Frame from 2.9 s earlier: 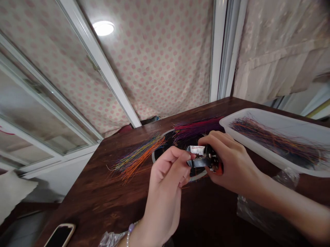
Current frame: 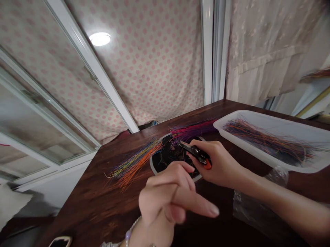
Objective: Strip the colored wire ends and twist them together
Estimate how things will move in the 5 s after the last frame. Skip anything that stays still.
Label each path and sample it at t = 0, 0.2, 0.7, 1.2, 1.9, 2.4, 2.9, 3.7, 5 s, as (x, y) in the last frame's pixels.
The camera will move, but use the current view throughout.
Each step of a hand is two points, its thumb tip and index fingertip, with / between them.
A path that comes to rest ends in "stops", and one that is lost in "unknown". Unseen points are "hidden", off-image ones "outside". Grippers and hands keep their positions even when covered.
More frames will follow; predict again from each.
orange and black wire stripper: (199, 155) (197, 156) (187, 156) (187, 194) stops
thin orange wire: hidden hidden (105, 171) (99, 177) (171, 169) (178, 150) (188, 158) (193, 161) (191, 158)
right hand: (195, 159)/(194, 161) (193, 158)/(189, 158) (191, 161)/(187, 163) (190, 206)/(181, 189) (176, 170)/(175, 169) (199, 142)/(192, 151) (214, 139)/(203, 146) (196, 155)/(195, 160) (210, 143)/(210, 150)

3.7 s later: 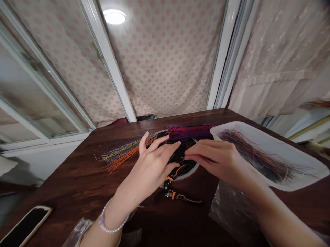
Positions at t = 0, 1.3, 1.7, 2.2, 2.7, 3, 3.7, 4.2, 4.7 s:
thin orange wire: (183, 159) (182, 155) (188, 142) (188, 142) (168, 147) (177, 168) (94, 130) (40, 131) (43, 129)
left hand: (175, 163)/(179, 145) (169, 157)/(173, 169) (163, 147)/(168, 150) (162, 154)/(163, 162) (147, 148)/(147, 148) (179, 171)/(183, 160) (88, 134)/(95, 133) (45, 135)/(40, 129) (48, 133)/(48, 129)
right hand: (188, 154)/(186, 158) (203, 145)/(201, 151) (215, 136)/(210, 138) (214, 133)/(210, 137) (212, 140)/(208, 143) (183, 157)/(181, 162) (172, 130)/(174, 128) (176, 133)/(177, 130) (147, 146)/(146, 142)

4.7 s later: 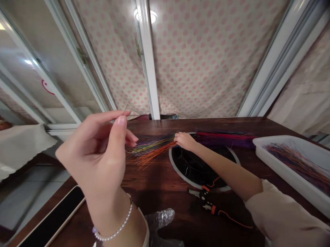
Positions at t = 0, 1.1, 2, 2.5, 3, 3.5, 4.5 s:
thin orange wire: (127, 113) (153, 119) (189, 124) (235, 148) (222, 140) (199, 123) (196, 121)
left hand: (128, 117)/(133, 113) (148, 122)/(157, 123) (183, 128)/(188, 132) (218, 144)/(225, 151) (212, 138)/(217, 144) (195, 126)/(195, 131) (192, 126)/(192, 132)
right hand: (174, 144)/(173, 140) (172, 142)/(173, 138) (243, 107)/(244, 113) (252, 153)/(255, 155) (222, 151)/(228, 152) (206, 214)/(201, 215) (192, 216)/(190, 211)

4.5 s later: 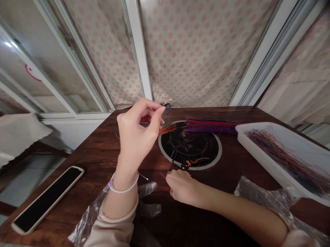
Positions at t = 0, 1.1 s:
thin orange wire: (167, 103) (203, 126)
left hand: (163, 108)/(163, 113) (192, 124)/(199, 130)
right hand: (172, 189)/(171, 186) (209, 134)/(216, 130)

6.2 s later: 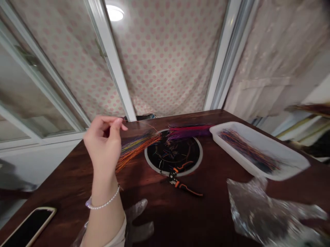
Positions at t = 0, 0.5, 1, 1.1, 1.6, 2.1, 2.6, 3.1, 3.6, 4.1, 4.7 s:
thin orange wire: (140, 123) (142, 124) (143, 125) (143, 124) (167, 130) (183, 142) (186, 141) (183, 142) (188, 144) (183, 139) (186, 142)
clear plastic glove: (266, 213) (248, 195) (241, 189) (235, 180) (222, 162) (215, 172) stops
left hand: (120, 118)/(121, 123) (120, 119)/(121, 125) (124, 123)/(127, 127) (126, 123)/(128, 127) (154, 128)/(157, 133) (177, 142)/(182, 145) (176, 148)/(183, 144) (175, 145)/(181, 144) (190, 143)/(189, 148) (176, 139)/(176, 140) (185, 142)/(187, 148)

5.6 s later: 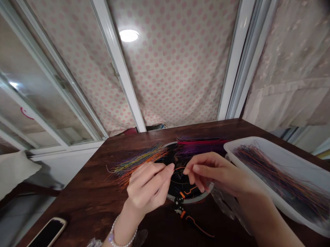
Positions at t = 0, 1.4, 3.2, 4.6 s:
thin orange wire: (179, 168) (182, 165) (144, 175) (160, 159)
left hand: (167, 170)/(174, 170) (171, 169)/(177, 170) (128, 180)/(131, 187) (140, 166)/(147, 169)
right hand: (189, 169)/(185, 177) (192, 161)/(188, 166) unknown

